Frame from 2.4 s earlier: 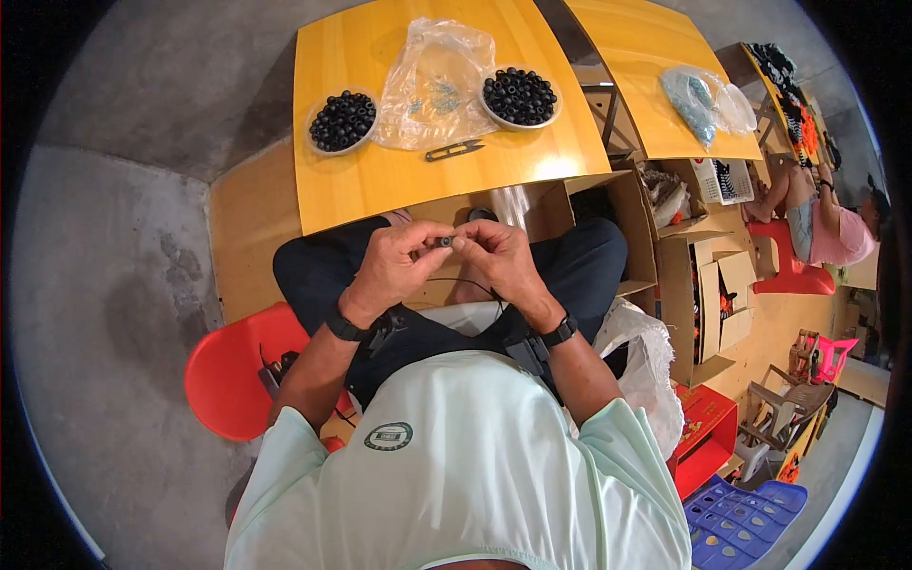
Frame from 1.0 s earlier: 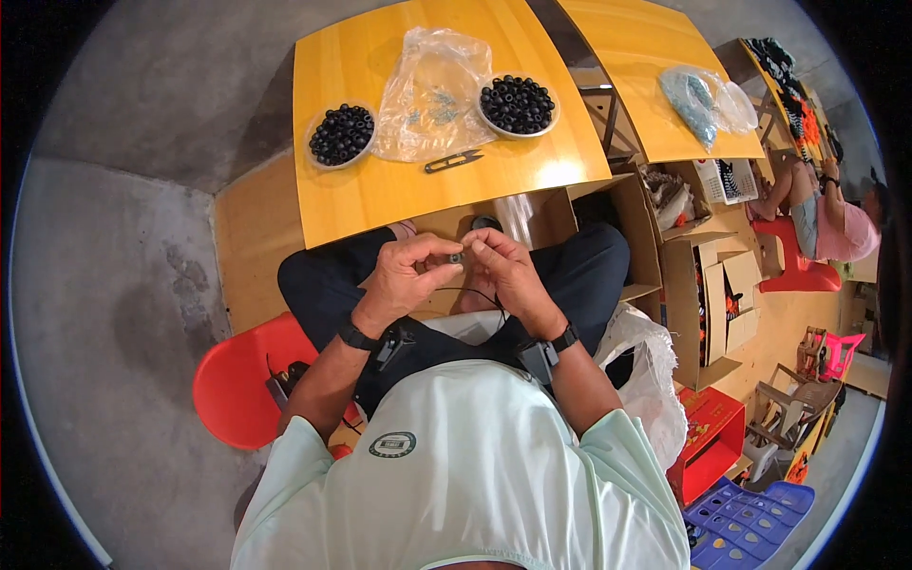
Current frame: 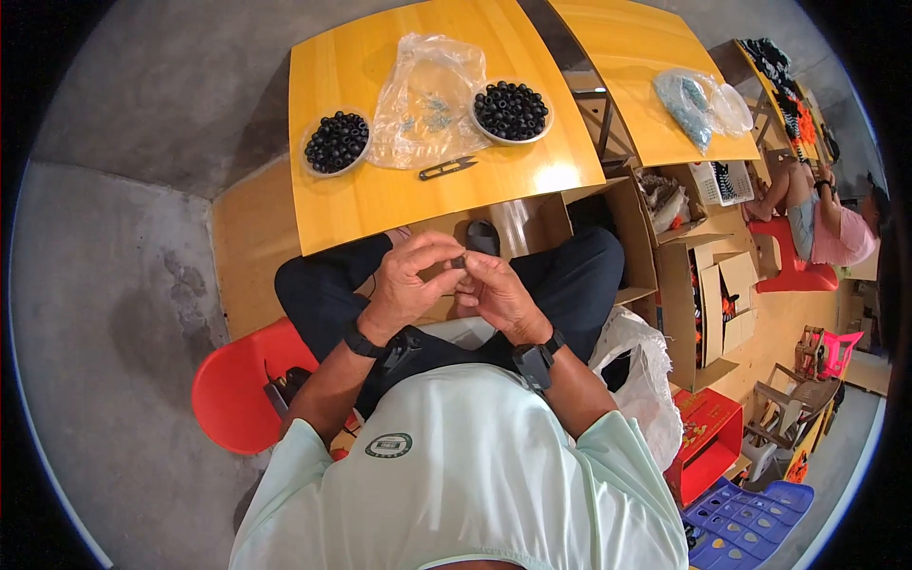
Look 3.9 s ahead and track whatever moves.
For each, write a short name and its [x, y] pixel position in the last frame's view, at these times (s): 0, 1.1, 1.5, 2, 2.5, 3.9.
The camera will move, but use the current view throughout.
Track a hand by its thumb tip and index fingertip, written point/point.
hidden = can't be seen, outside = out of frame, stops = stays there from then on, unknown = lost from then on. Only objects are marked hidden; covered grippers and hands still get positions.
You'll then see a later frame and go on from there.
left hand: [459, 273]/[459, 253] [399, 186]/[392, 189] [395, 192]/[388, 196] [400, 191]/[392, 195] stops
right hand: [471, 257]/[454, 268] [650, 243]/[651, 237] [615, 195]/[614, 189] [453, 133]/[452, 128] [434, 137]/[434, 131] [405, 178]/[408, 174]

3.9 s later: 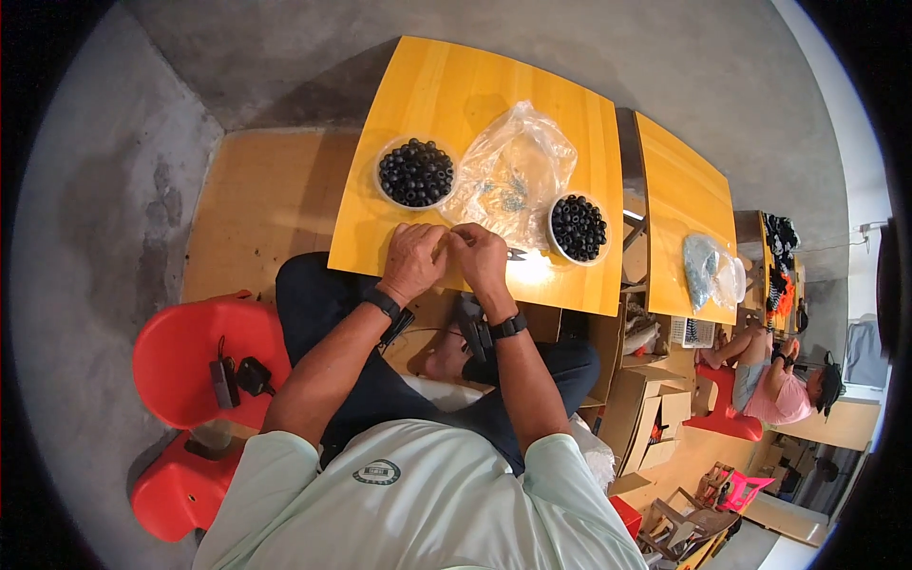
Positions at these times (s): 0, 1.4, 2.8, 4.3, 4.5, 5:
small black plastic bead: hidden hidden hidden [443, 191] [476, 234] [470, 262]
left hand: [445, 246]/[441, 241] [456, 251]/[448, 245] [450, 253]/[443, 235] [444, 247]/[439, 245] [445, 246]/[440, 242] [423, 216]/[416, 208]
right hand: [454, 235]/[456, 232] [409, 188]/[412, 185] [401, 191]/[400, 191] [450, 190]/[445, 200] [483, 231]/[478, 245] [522, 308]/[521, 320]

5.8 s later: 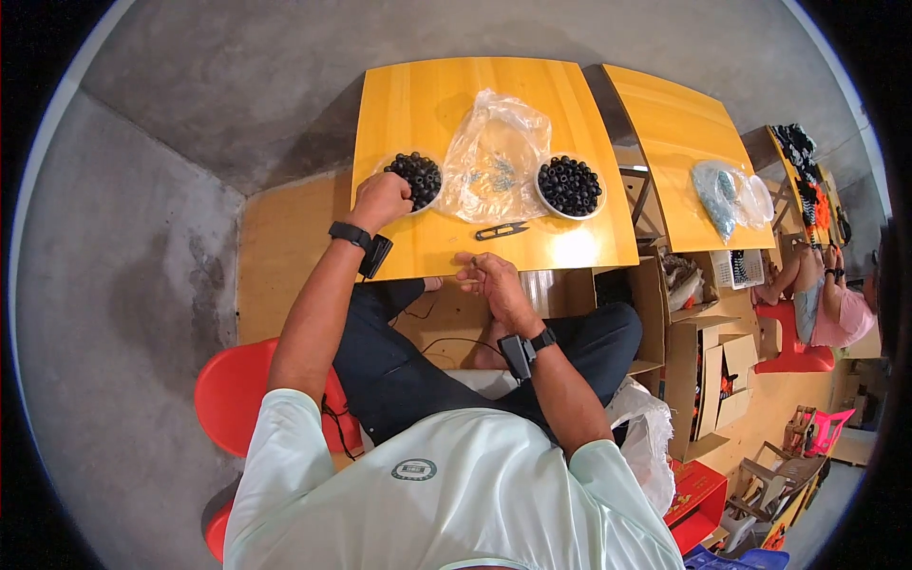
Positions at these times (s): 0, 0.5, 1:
left hand: [403, 206]/[404, 201] [407, 200]/[408, 185] [412, 197]/[418, 187]

